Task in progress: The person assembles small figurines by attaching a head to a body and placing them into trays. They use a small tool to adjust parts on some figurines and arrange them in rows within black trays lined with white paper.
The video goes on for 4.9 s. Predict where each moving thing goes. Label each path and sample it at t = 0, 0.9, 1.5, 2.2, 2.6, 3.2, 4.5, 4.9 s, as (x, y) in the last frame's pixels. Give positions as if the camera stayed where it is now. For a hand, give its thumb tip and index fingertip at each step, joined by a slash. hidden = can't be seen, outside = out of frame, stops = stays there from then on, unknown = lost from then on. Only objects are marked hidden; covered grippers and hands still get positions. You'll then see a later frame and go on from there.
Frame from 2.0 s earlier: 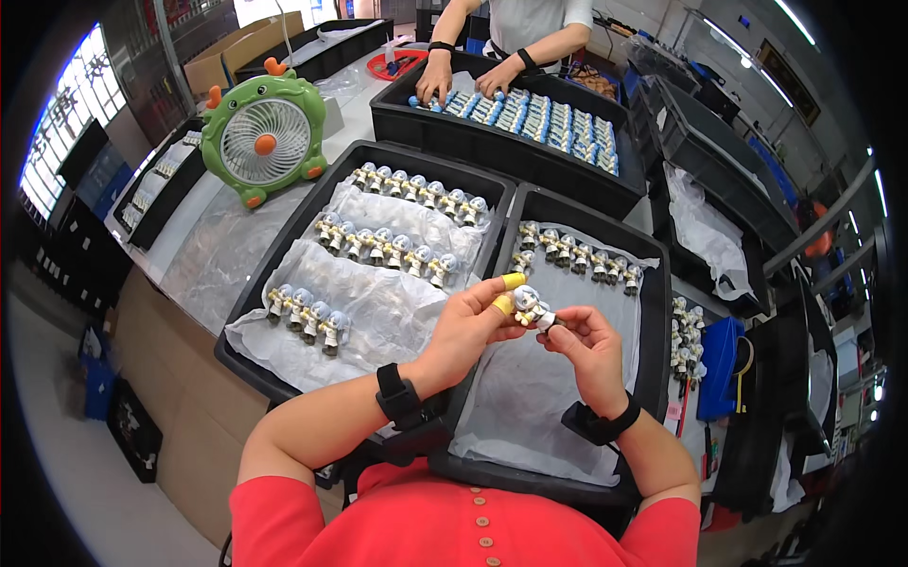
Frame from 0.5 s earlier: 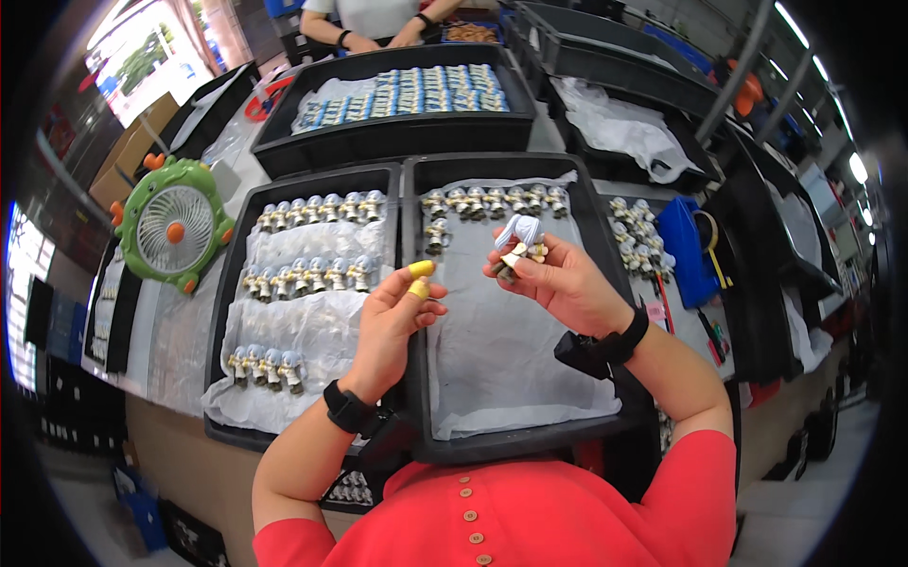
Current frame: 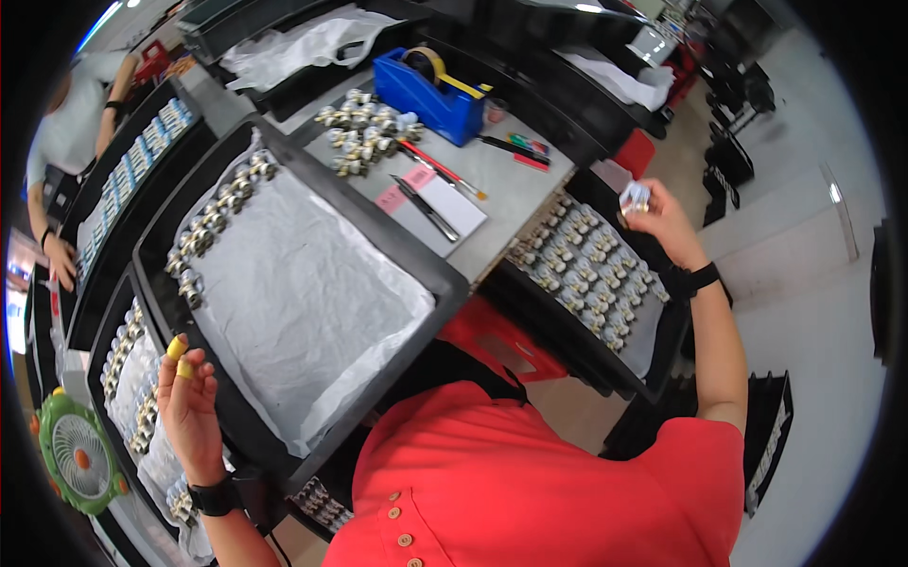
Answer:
white-robed figurine with pale blue hair: (634, 200) (647, 297) (649, 289) hidden hidden hidden hidden hidden
white-robed figurine with pale blue hair: (190, 289) (190, 289) (190, 289) (190, 289) (201, 276) (178, 338) (192, 332) (190, 336)
right hand: (629, 214)/(629, 195) (651, 310)/(660, 290) (668, 276)/(670, 272) (205, 278)/(192, 267) (209, 289)/(190, 265) (204, 360)/(150, 314) (216, 354)/(167, 311) (220, 350)/(161, 309)

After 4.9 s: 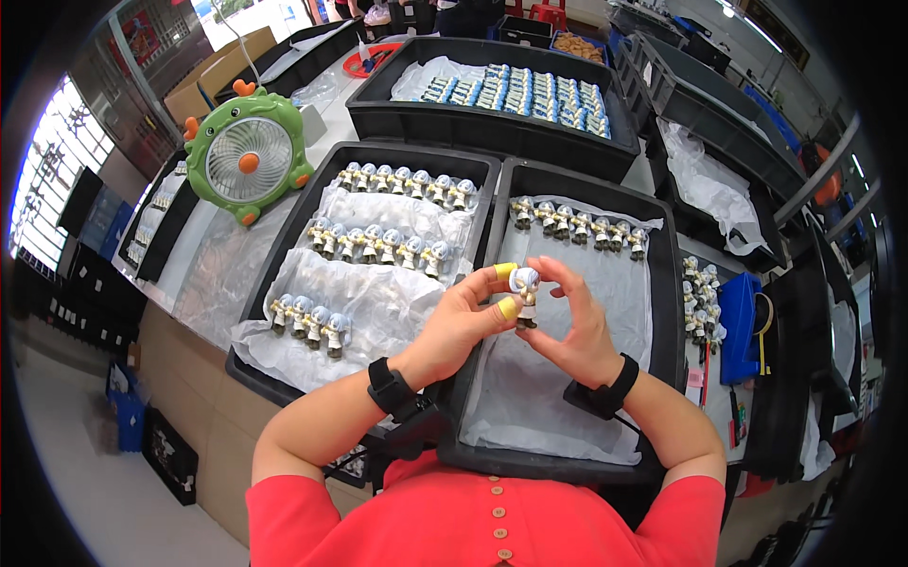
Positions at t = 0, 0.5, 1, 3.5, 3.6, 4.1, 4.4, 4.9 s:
white-robed figurine with pale blue hair: (526, 295) (527, 301) (526, 300) (517, 312) (528, 312) (523, 301) (520, 299) (521, 289)
left hand: (515, 299)/(518, 269) (511, 304)/(520, 268) (505, 302)/(514, 270) (502, 294)/(529, 286) (517, 298)/(539, 289) (516, 294)/(532, 268) (503, 282)/(527, 266) (502, 279)/(517, 257)
right hand: (529, 329)/(543, 260) (527, 335)/(547, 262) (524, 340)/(549, 258) (516, 351)/(523, 273) (526, 350)/(530, 278) (530, 341)/(539, 271) (530, 339)/(534, 289) (538, 325)/(543, 298)

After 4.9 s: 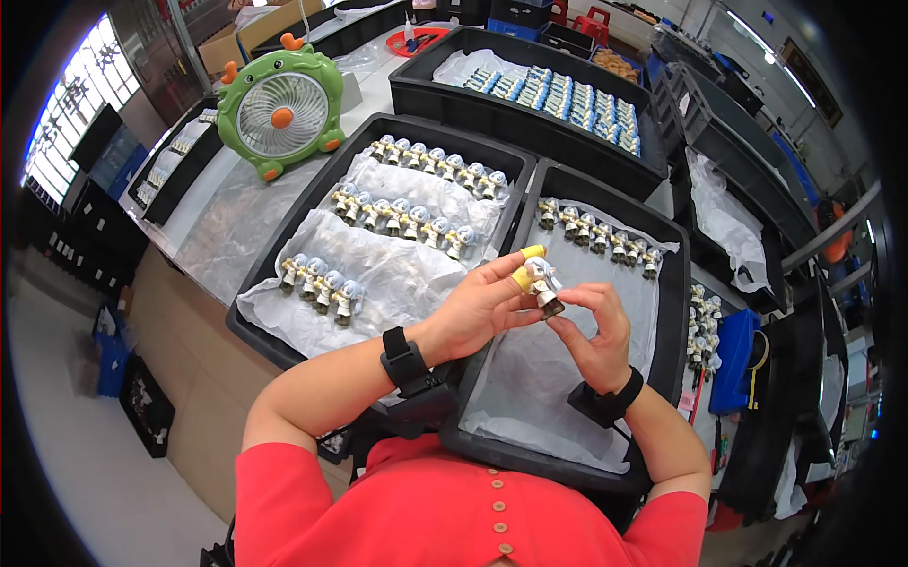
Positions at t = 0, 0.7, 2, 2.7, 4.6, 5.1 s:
white-robed figurine with pale blue hair: (543, 285) (540, 291) (537, 289) (364, 318) stops
white-robed figurine with pale blue hair: (548, 213) (548, 213) (548, 213) (548, 213) (551, 213) (564, 248)
left hand: (528, 271)/(543, 253) (534, 274)/(533, 271) (544, 286)/(542, 256) (372, 313)/(383, 289) (544, 360)/(560, 352) (531, 311)/(531, 271)
right hand: (554, 322)/(565, 296) (551, 323)/(567, 297) (553, 324)/(572, 297) (568, 313)/(570, 294) (547, 228)/(562, 230) (559, 276)/(568, 271)

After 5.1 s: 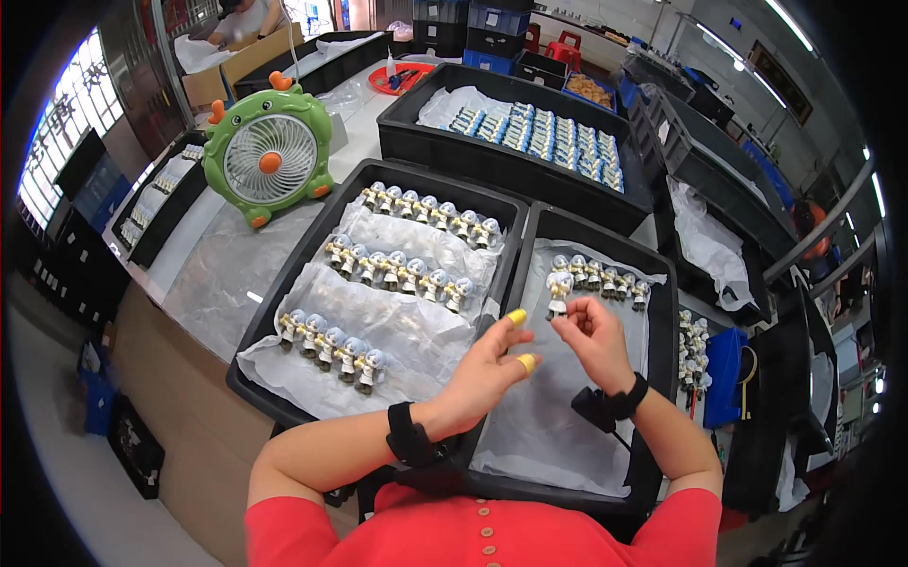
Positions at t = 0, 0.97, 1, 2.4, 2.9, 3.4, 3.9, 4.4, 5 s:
white-robed figurine with pale blue hair: (558, 293) (544, 344) (544, 343) (553, 344) (557, 337) (560, 333) (572, 329) stops
left hand: (532, 360)/(528, 319) (531, 363)/(536, 312) (531, 363)/(536, 313) (545, 366)/(550, 314) (330, 355)/(368, 332) (370, 361)/(386, 349) (373, 366)/(377, 357) (375, 368)/(382, 354) (363, 370)/(369, 355)
right hand: (554, 321)/(561, 314) (540, 376)/(551, 355) (540, 375)/(549, 355) (549, 366)/(553, 340) (551, 359)/(559, 345) (555, 355)/(562, 341) (565, 353)/(572, 338) stops

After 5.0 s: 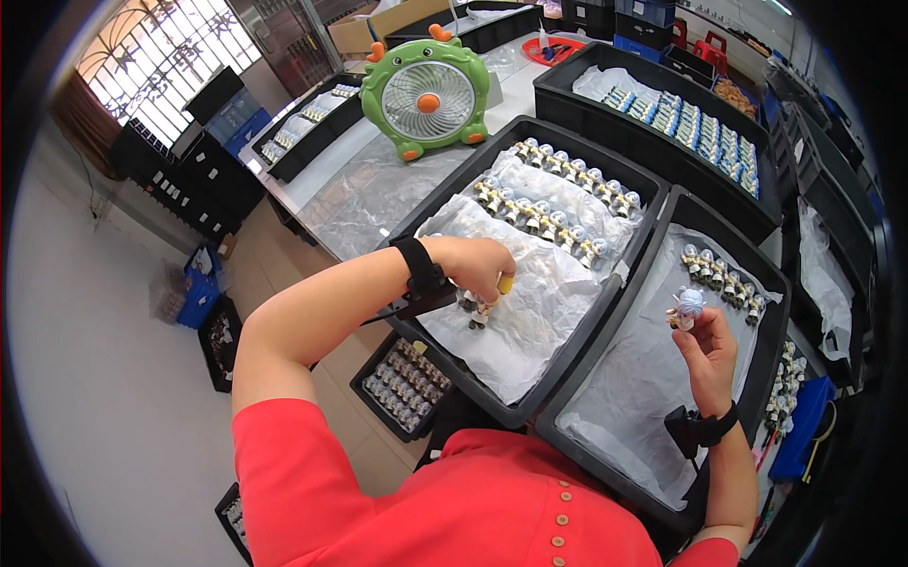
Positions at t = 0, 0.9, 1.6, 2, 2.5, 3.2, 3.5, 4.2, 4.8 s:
white-robed figurine with pale blue hair: (687, 309) (683, 309) (683, 307) (678, 305) (676, 306) (661, 307) (663, 312) stops
left hand: (488, 300)/(497, 290) (493, 301)/(511, 285) (487, 300)/(498, 287) (546, 292)/(567, 269) (658, 326)/(669, 286) (651, 327)/(661, 290) (653, 311)/(661, 294) (649, 298)/(670, 298) (649, 293)/(675, 306)
right hand: (676, 331)/(688, 321) (673, 332)/(684, 321) (674, 333)/(684, 320) (665, 335)/(670, 320) (661, 339)/(663, 326) (650, 346)/(658, 339) (646, 352)/(667, 343) (643, 360)/(684, 297) (646, 361)/(681, 301)

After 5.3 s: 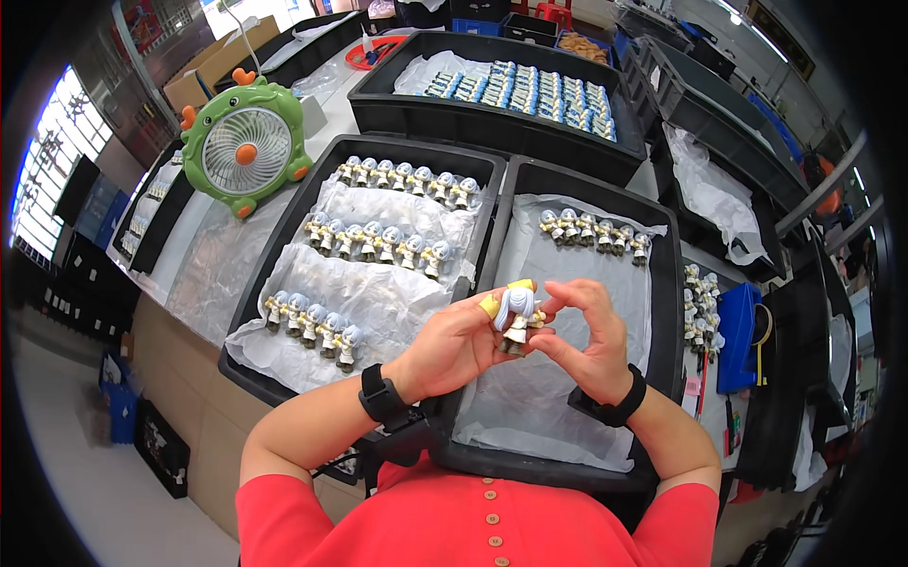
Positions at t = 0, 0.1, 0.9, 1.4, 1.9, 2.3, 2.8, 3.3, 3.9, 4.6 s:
white-robed figurine with pale blue hair: (518, 319) (519, 319) (519, 324) (388, 342) (381, 359) (377, 362) (374, 351) stops
white-robed figurine with pale blue hair: (549, 224) (549, 224) (549, 224) (549, 224) (549, 224) (549, 224) (553, 228) (546, 239) (528, 292) (521, 296)
left hand: (496, 294)/(535, 287) (498, 294)/(536, 288) (505, 300)/(538, 285) (412, 333)/(407, 299) (382, 350)/(383, 324) (376, 345)/(386, 330) (529, 373)/(535, 358) (496, 313)/(500, 274) (505, 320)/(510, 272) (512, 316)/(514, 277)
right hand: (537, 342)/(551, 287) (539, 339)/(549, 289) (544, 326)/(545, 294) (566, 309)/(562, 287) (568, 302)/(564, 287) (553, 300)/(550, 287) (556, 246)/(568, 231) (550, 261)/(559, 252) (532, 313)/(536, 298) (523, 323)/(537, 304)

